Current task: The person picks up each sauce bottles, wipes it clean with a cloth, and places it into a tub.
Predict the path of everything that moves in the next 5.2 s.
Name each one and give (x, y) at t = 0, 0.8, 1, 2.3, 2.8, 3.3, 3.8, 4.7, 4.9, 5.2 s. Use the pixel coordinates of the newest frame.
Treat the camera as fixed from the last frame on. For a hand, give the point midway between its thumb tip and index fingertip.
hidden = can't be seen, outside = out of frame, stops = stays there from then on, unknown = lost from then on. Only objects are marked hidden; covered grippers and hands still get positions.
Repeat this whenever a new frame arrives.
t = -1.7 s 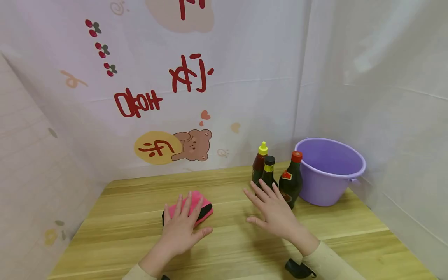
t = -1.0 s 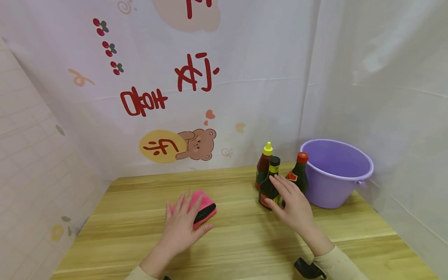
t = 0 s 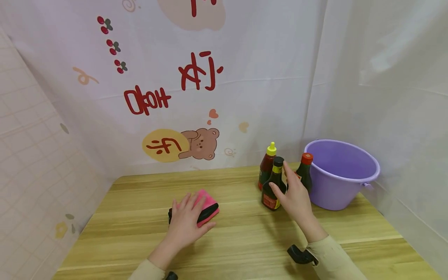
pink cloth with black trim: (196, 209) (196, 209) (196, 209) (195, 212) (195, 212) (195, 212) (195, 211) (204, 189) (207, 185) (212, 185)
dark sauce bottle with black cap: (274, 186) (274, 186) (273, 185) (251, 189) (241, 191) (236, 192) stops
left hand: (211, 212) (216, 215) (215, 215) (210, 215) (209, 214) (209, 213) (206, 207) (211, 181) (213, 177) (218, 178)
right hand: (279, 174) (278, 166) (277, 165) (252, 169) (240, 172) (235, 173) stops

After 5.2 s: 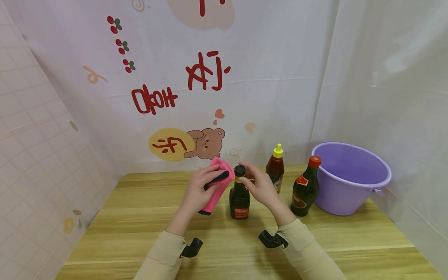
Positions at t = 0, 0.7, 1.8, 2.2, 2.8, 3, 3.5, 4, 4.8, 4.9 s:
pink cloth with black trim: (217, 186) (223, 192) (217, 205) (216, 206) (214, 211) (214, 213) (212, 213) (210, 190) (223, 187) (223, 187)
left hand: (223, 179) (231, 189) (223, 205) (223, 206) (221, 212) (225, 216) (221, 215) (217, 187) (230, 184) (230, 184)

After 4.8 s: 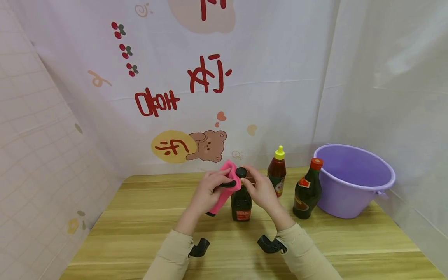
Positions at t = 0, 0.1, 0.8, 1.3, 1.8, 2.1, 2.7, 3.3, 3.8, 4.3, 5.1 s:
pink cloth with black trim: (224, 188) (224, 189) (223, 199) (221, 202) (218, 207) (218, 209) (216, 213) (215, 216) (215, 216) (206, 213) (205, 193)
left hand: (231, 186) (231, 186) (230, 197) (227, 202) (223, 207) (223, 209) (222, 213) (224, 217) (222, 217) (215, 210) (213, 190)

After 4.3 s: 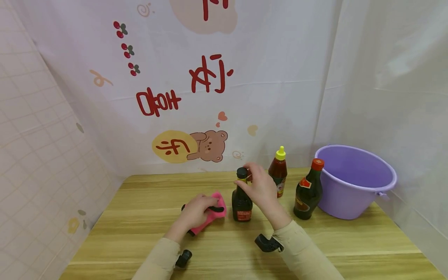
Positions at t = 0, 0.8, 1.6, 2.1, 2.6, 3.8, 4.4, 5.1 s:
pink cloth with black trim: (207, 213) (206, 193) (218, 191) (217, 199) (216, 202) (211, 210) (210, 214) (209, 215)
left hand: (215, 210) (214, 190) (224, 189) (223, 198) (220, 203) (216, 209) (218, 213) (219, 217)

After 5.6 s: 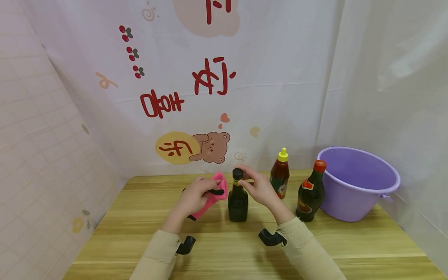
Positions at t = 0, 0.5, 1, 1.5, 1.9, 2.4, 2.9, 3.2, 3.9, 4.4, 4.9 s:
pink cloth with black trim: (210, 196) (219, 190) (222, 192) (221, 200) (219, 204) (217, 207) (215, 211) (214, 216) (213, 218) (207, 213) (203, 206)
left hand: (215, 194) (224, 188) (228, 190) (227, 200) (225, 202) (221, 206) (221, 211) (221, 215) (223, 218) (216, 211) (211, 206)

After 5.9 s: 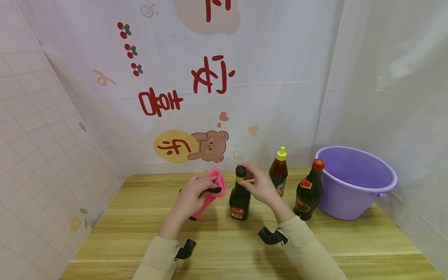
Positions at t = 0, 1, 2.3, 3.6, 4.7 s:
pink cloth with black trim: (208, 194) (224, 191) (217, 208) (210, 206) (225, 190)
left hand: (215, 190) (230, 190) (223, 207) (218, 205) (231, 187)

